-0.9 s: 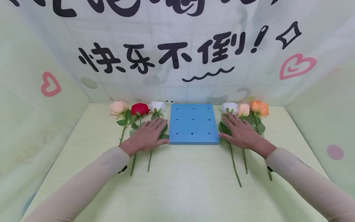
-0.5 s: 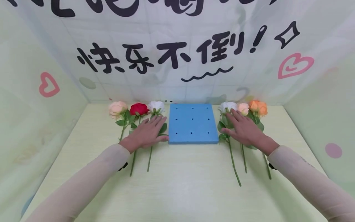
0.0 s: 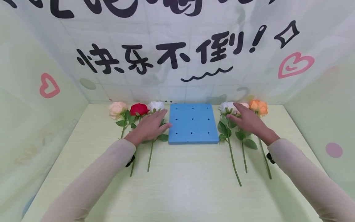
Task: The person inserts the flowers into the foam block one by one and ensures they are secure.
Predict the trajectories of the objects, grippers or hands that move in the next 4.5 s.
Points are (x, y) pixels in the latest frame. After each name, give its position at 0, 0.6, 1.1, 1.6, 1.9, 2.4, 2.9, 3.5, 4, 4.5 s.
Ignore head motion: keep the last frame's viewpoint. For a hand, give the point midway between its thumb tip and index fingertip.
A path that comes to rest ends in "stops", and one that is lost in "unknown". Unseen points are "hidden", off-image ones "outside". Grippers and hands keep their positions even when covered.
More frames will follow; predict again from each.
white rose: (229, 137) (229, 137) (229, 137) (229, 137) (229, 137) (229, 137) (229, 136) (229, 134) (230, 130) (228, 126)
left hand: (164, 116) (161, 110) (158, 113) (162, 119) (166, 122) stops
right hand: (224, 109) (228, 109) (225, 117) (221, 125) (220, 129) (219, 131) (220, 131) (220, 128) (221, 124) (220, 120)

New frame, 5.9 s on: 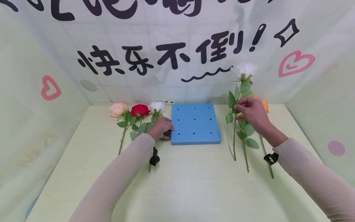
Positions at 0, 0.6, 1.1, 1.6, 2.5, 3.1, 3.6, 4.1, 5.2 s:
white rose: (236, 114) (237, 108) (236, 104) (235, 97) (235, 85) (230, 78) (227, 73) (224, 73) (223, 78)
right hand: (229, 106) (231, 101) (230, 96) (229, 90) (232, 78) (227, 71) (222, 68) (220, 68) (218, 73)

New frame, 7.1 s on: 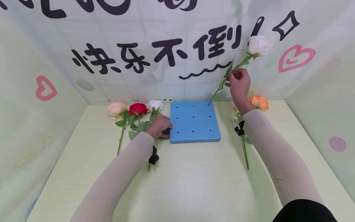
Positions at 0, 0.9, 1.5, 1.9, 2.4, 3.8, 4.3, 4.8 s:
right hand: (224, 73) (225, 75) (231, 79) (235, 85) (236, 94) (233, 117) (234, 122) (234, 126)

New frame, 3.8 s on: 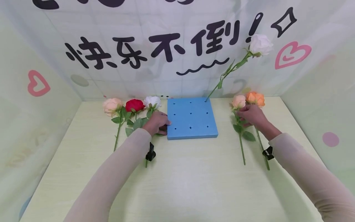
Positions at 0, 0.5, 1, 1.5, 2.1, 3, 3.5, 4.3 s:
peach rose: (240, 128) (240, 128) (240, 128) (240, 128) (240, 126) (243, 111) (246, 104) (248, 99)
right hand: (230, 114) (231, 119) (231, 123) (232, 125) (234, 121) (236, 105) (240, 99) (241, 94)

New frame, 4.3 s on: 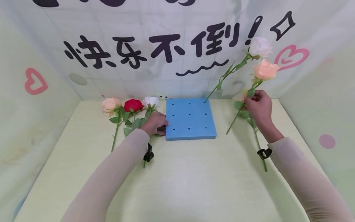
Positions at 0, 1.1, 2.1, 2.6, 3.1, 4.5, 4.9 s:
peach rose: (247, 101) (237, 91) (226, 89) (223, 88) (222, 89) (226, 90) (226, 89)
right hand: (240, 96) (231, 86) (220, 86) (218, 86) (217, 85) (219, 86) (219, 87)

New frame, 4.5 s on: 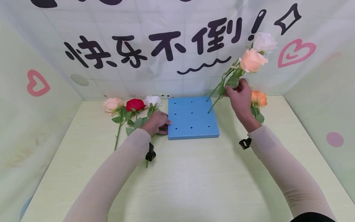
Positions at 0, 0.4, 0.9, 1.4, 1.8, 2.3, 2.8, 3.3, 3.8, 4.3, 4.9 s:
right hand: (221, 84) (222, 85) (229, 86) (241, 85) (252, 87) (256, 96) (256, 107) (250, 118) (248, 121) stops

